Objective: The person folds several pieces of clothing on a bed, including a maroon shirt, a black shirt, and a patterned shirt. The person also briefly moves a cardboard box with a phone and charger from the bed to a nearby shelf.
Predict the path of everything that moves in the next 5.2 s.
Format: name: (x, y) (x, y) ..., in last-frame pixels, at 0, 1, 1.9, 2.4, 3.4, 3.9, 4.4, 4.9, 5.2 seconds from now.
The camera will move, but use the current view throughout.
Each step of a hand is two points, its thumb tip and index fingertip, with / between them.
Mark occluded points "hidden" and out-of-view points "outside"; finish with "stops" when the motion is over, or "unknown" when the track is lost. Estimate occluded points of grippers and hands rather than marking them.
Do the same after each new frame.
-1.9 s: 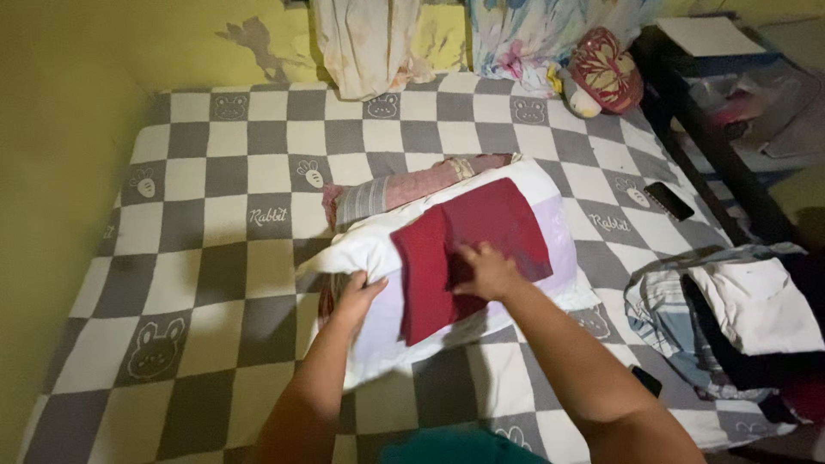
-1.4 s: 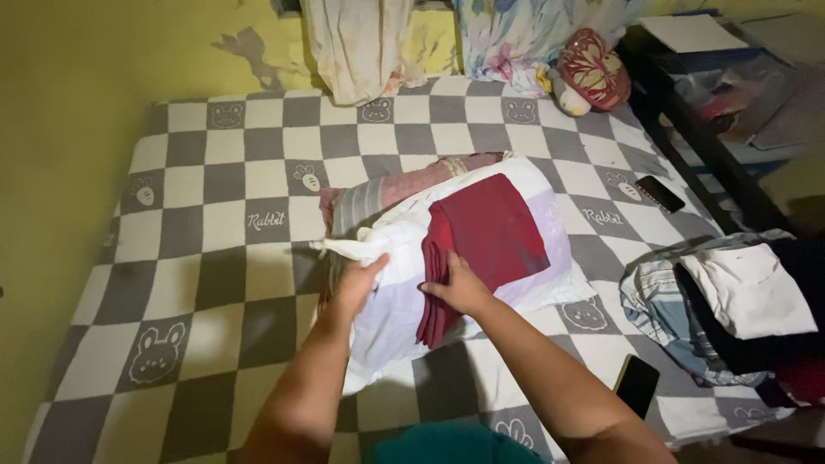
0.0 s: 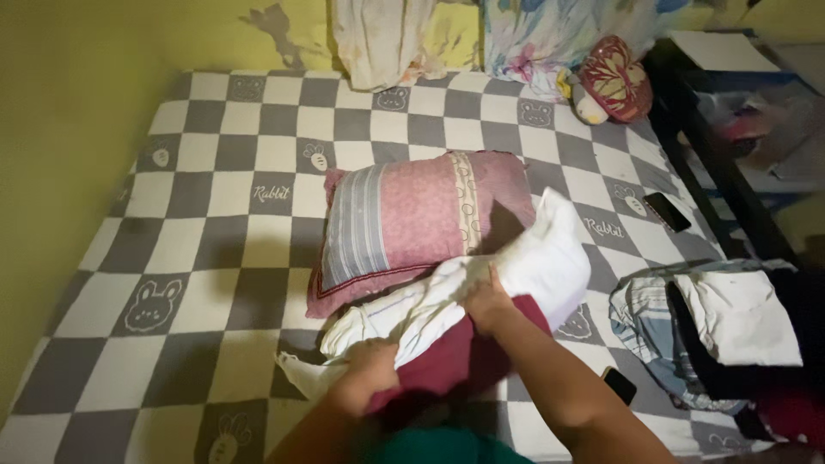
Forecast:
maroon garment: (458, 358) (445, 292) (447, 310) (447, 310) (447, 310) (447, 310) (447, 310) hidden hidden
white and lavender pillow: (458, 303) (457, 326) (473, 360) stops
pink patterned pillow: (423, 222) (423, 222) (431, 196) (435, 193) (465, 143) (521, 185) (520, 235) (532, 299) (506, 319)
left hand: (392, 379)/(393, 356) (402, 365)/(410, 315) (367, 230)/(344, 229) (342, 201)/(328, 215) (352, 178)/(351, 176) (353, 200)/(362, 189) (363, 251)/(370, 219) (384, 262)/(389, 267) (434, 277)/(427, 288)
right hand: (477, 317)/(456, 299) (504, 343)/(487, 327) (509, 247)/(511, 240) (511, 210)/(527, 196) (571, 163)/(564, 173) (681, 213)/(650, 197) (658, 229)/(689, 202) (504, 300)/(480, 272) (503, 304)/(504, 278)

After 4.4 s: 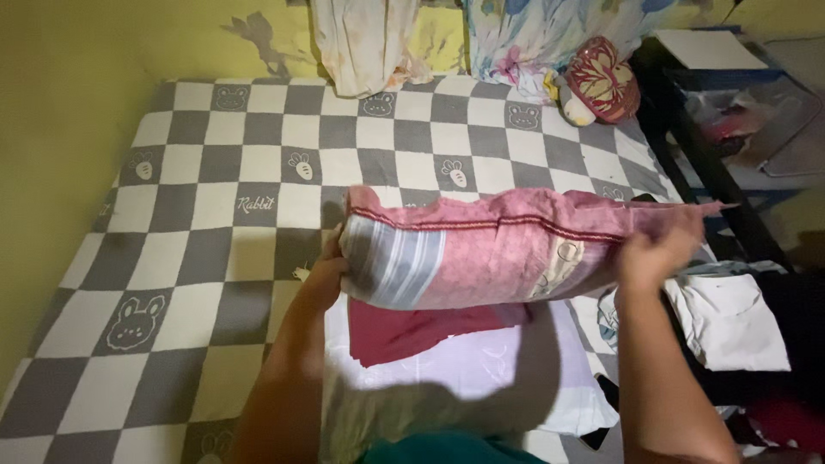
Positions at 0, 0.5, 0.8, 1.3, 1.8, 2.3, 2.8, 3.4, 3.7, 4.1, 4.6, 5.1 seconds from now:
pink patterned pillow: (503, 251) (510, 322) (488, 340) (481, 356) (473, 332) (471, 341) (469, 330) (468, 326) (457, 309) (432, 291) (433, 283) (449, 262)
left hand: (348, 264)/(355, 232) (359, 283)/(365, 287) (413, 296)/(407, 307) (383, 347)/(373, 345) (370, 300)/(362, 301) (393, 314)/(377, 302) (377, 315)/(364, 320) (392, 338)/(388, 343) (386, 354)/(378, 353) (365, 337)/(359, 338) (406, 343)/(401, 340) (355, 250)/(359, 245)
right hand: (647, 242)/(678, 215) (490, 315)/(466, 286) (491, 317)/(493, 290) (544, 312)/(546, 312) (592, 281)/(590, 271) (500, 370)/(491, 370) (479, 326)/(472, 319) (449, 339)/(442, 332) (426, 339)/(419, 331) (400, 328)/(394, 320) (357, 337)/(350, 327) (431, 261)/(427, 249)

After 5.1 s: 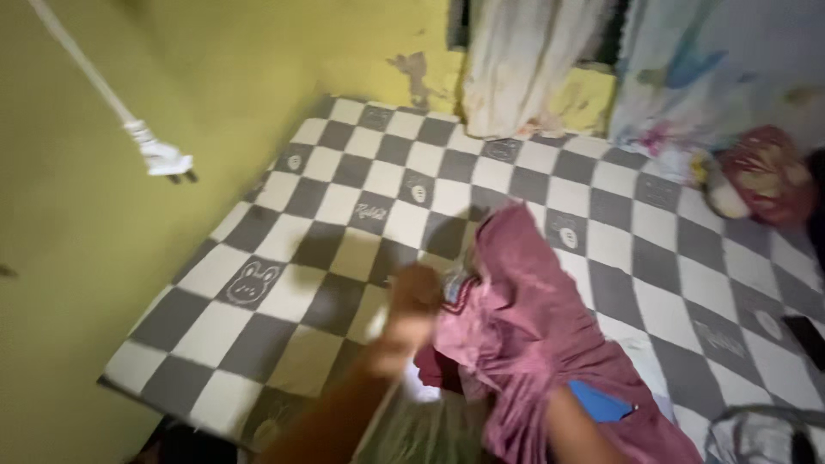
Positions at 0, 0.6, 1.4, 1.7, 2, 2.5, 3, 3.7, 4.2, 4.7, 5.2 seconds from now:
pink patterned pillow: (541, 335) (573, 332) (552, 327) (554, 328) (532, 333) (509, 359) (547, 375) (521, 352) (515, 378) (519, 373) (516, 370)
left hand: (450, 293)/(454, 289) (513, 308)/(518, 311) (485, 189)/(487, 194) (499, 232)/(504, 236) (537, 192)/(527, 182) (528, 167)/(525, 173) (503, 305)/(485, 237) (442, 385)/(432, 332) (401, 362)/(395, 326) (380, 350)/(384, 319) (565, 414)/(624, 402)
right hand: (518, 325)/(515, 311) (574, 329)/(570, 308) (586, 361)/(582, 337) (584, 357)/(580, 334) (549, 366)/(549, 342) (477, 418)/(482, 386) (457, 387)/(466, 353) (421, 347)/(429, 309) (531, 377)/(547, 344) (708, 448)/(705, 417) (663, 414)/(675, 418)

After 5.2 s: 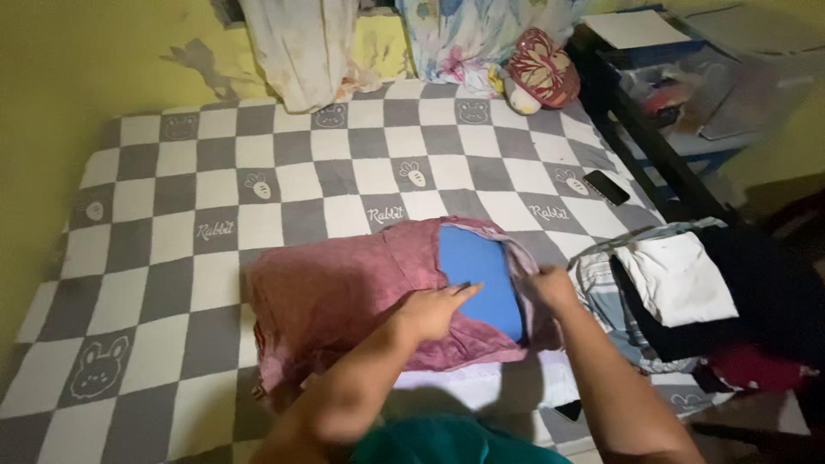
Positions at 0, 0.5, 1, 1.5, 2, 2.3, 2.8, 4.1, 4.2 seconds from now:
pink patterned pillow: (400, 303) (410, 302) (412, 305) (422, 304) (423, 306) (418, 292) (417, 291) (483, 180) (507, 182)
left hand: (441, 316)/(479, 284) (487, 368)/(494, 364) (450, 345)/(453, 342) (494, 233)/(496, 232) (487, 237)/(486, 223) (460, 297)/(447, 268) (438, 336)/(449, 278) (414, 210)/(374, 175) (459, 220)/(433, 183)
right hand: (519, 279)/(529, 278) (457, 342)/(459, 341) (454, 402)/(454, 406) (478, 416)/(465, 416) (533, 396)/(532, 395) (560, 328)/(559, 336) (477, 352)/(490, 290) (585, 193)/(586, 180) (601, 188)/(603, 188)

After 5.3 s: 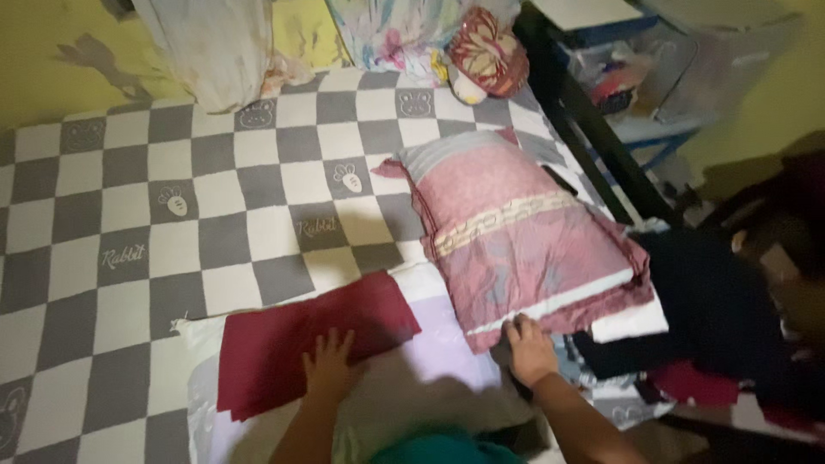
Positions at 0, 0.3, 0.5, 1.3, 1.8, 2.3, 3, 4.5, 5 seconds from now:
maroon garment: (316, 338) (315, 337) (319, 336) (286, 343) (240, 225) (306, 206) (385, 276) (509, 292) (491, 268)
white and lavender pillow: (361, 380) (346, 379) (346, 379) (324, 380) (328, 305) (489, 171) (441, 224) stops
left hand: (367, 369)/(349, 332) (331, 366)/(325, 338) (334, 385)/(337, 367) (337, 378)/(299, 361) (239, 279)/(227, 278) (321, 210)/(290, 205) (395, 223)/(392, 200) (443, 201)/(458, 189) (408, 274)/(404, 266)
right hand: (514, 346)/(511, 321) (457, 360)/(485, 356) (460, 350)/(479, 348) (374, 365)/(381, 351) (388, 260)/(391, 242) (492, 235)/(513, 227) (464, 240)/(467, 241) (634, 242)/(633, 214) (541, 325)/(541, 311)

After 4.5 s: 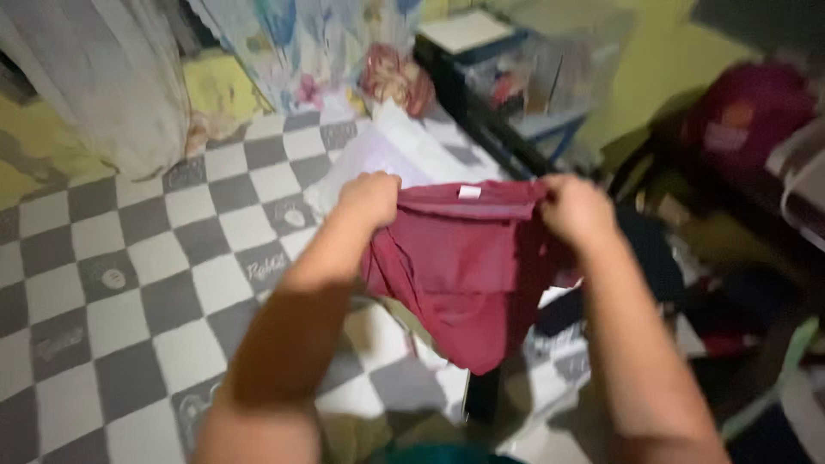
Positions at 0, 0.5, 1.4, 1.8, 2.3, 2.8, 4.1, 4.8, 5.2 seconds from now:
maroon garment: (458, 264) (444, 261) (426, 278) (430, 297) (416, 308) (428, 309) (446, 326) (463, 294) (474, 322)
left hand: (387, 202)/(398, 189) (371, 284)/(367, 278) (376, 232)/(376, 238) (421, 247)/(408, 233) (445, 250)/(444, 192) (411, 216)/(401, 178) (423, 271)/(453, 277) (456, 272)/(458, 247) (502, 306)/(496, 265)
right hand: (548, 203)/(543, 181) (498, 300)/(496, 289) (492, 311)/(506, 284) (469, 326)/(495, 293) (456, 336)/(456, 316) (486, 377)/(487, 346) (548, 268)/(515, 263) (558, 299)/(556, 285) (504, 347)/(515, 288)

